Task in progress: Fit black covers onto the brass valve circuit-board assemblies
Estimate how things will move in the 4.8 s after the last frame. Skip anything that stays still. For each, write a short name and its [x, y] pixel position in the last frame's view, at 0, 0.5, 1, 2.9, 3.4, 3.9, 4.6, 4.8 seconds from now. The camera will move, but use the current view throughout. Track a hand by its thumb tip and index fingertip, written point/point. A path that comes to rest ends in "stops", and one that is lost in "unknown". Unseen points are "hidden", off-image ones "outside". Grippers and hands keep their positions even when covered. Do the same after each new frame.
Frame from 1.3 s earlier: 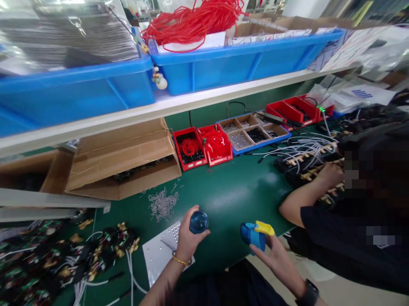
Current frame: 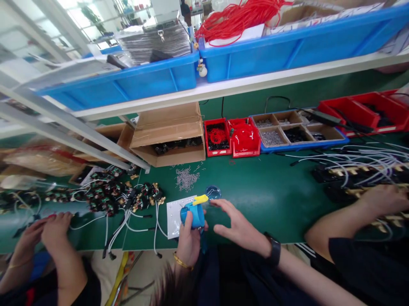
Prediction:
blue bottle lid with yellow latch: [193, 214] [213, 190] [219, 189] [211, 226] [211, 226] [217, 221] [215, 216] [219, 220]
left hand: [190, 211]/[196, 207] [220, 195]/[210, 181] [223, 197]/[216, 181] unknown
right hand: [212, 228]/[211, 204] [226, 180]/[229, 183] [230, 194]/[230, 180] outside/[248, 303] [218, 281]/[218, 274] [207, 219]/[219, 206] [207, 213]/[219, 205] [207, 216]/[219, 209]

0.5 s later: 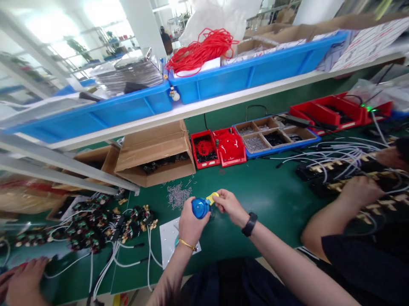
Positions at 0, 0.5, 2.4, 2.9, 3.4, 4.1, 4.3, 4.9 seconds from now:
blue bottle lid with yellow latch: [201, 207] [206, 205] [202, 248] [202, 248] [207, 241] [205, 236] [209, 240] [205, 253]
right hand: [211, 196]/[215, 198] [215, 210]/[215, 195] outside outside/[219, 304] [201, 239]/[212, 223] [200, 232]/[211, 221] [201, 236]/[211, 225] [202, 240]/[211, 223]

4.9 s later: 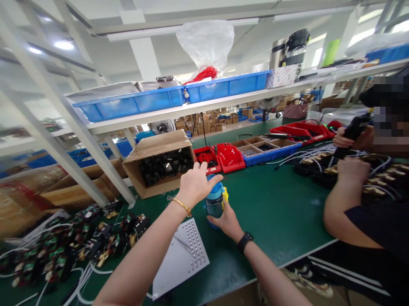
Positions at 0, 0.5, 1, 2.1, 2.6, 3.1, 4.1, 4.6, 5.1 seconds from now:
left hand: [222, 178]/[209, 168] [227, 178]/[211, 170] [225, 176]/[211, 179] [225, 189]/[219, 177] [226, 189]/[218, 179] [225, 184]/[216, 177] [231, 189]/[227, 168] [226, 186]/[217, 173] [224, 182]/[213, 174]

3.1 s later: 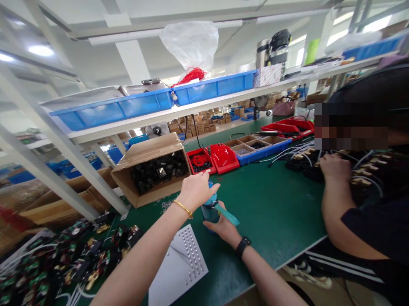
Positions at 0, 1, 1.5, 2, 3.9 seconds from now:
translucent blue water bottle: [210, 213] [211, 213] [212, 213] [211, 209] [202, 227]
left hand: [217, 188]/[208, 181] [223, 193]/[218, 171] [218, 190]/[209, 177] [216, 186]/[205, 178] [213, 196]/[207, 182]

